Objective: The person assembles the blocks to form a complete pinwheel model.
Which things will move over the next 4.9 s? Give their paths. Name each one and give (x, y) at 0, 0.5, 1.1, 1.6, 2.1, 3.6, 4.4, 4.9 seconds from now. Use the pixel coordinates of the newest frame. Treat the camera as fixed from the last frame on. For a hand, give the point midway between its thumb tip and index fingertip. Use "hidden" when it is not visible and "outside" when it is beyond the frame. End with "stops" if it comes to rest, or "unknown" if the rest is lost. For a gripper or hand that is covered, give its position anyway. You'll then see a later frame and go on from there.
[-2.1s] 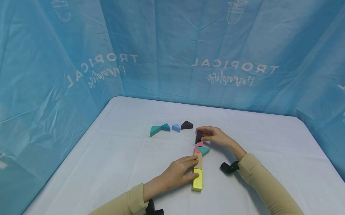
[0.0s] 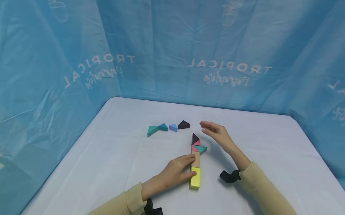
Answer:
light blue triangular block: (174, 127) (174, 127) (174, 127) (174, 127) (174, 127) (174, 127) (184, 129) (189, 135)
right hand: (198, 126) (197, 152) (194, 161) stops

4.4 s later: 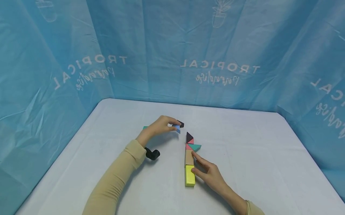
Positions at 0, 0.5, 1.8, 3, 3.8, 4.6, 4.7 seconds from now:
light blue triangular block: (177, 128) (183, 134) (184, 138) stops
left hand: (176, 127) (180, 133) (179, 135) (177, 125) (175, 121) stops

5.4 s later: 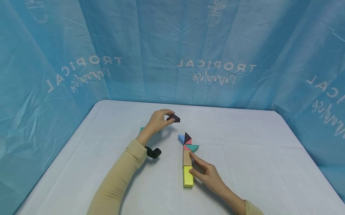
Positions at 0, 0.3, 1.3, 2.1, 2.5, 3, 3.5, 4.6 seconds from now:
dark brown triangular block: (174, 118) (174, 120) (174, 135) (177, 140) stops
left hand: (171, 116) (171, 117) (172, 133) (173, 137) (175, 138) (174, 134) (156, 120) (153, 126)

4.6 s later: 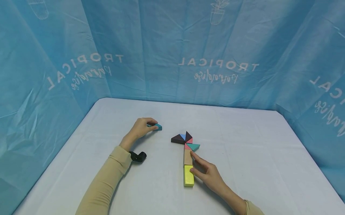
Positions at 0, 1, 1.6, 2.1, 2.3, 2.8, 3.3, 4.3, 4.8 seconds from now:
small dark teal triangular block: (158, 127) (158, 127) (160, 121) (166, 122) (170, 124) (179, 134) (178, 143) stops
left hand: (154, 125) (155, 126) (155, 120) (161, 121) (165, 123) (174, 134) (173, 143) (172, 145) (171, 148)

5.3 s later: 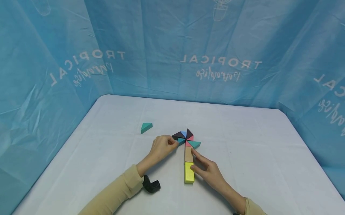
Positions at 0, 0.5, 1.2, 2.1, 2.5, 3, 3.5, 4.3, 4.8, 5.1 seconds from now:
large turquoise triangular block: (146, 127) (146, 127) (146, 127) (146, 127) (147, 128) (146, 126) (152, 118) (179, 131) (181, 141) (179, 145)
left hand: (173, 144) (173, 144) (144, 116) (139, 128) (140, 128) (140, 126) (145, 120) (172, 133) (175, 144) (175, 147)

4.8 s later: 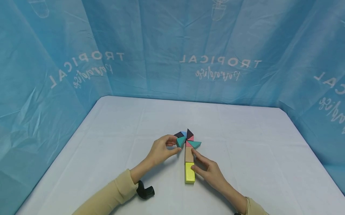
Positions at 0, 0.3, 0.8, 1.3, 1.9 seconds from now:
large turquoise triangular block: (181, 142) (180, 146) (179, 149) (181, 149) (182, 147)
left hand: (175, 144) (175, 147) (175, 152) (173, 145) (175, 145)

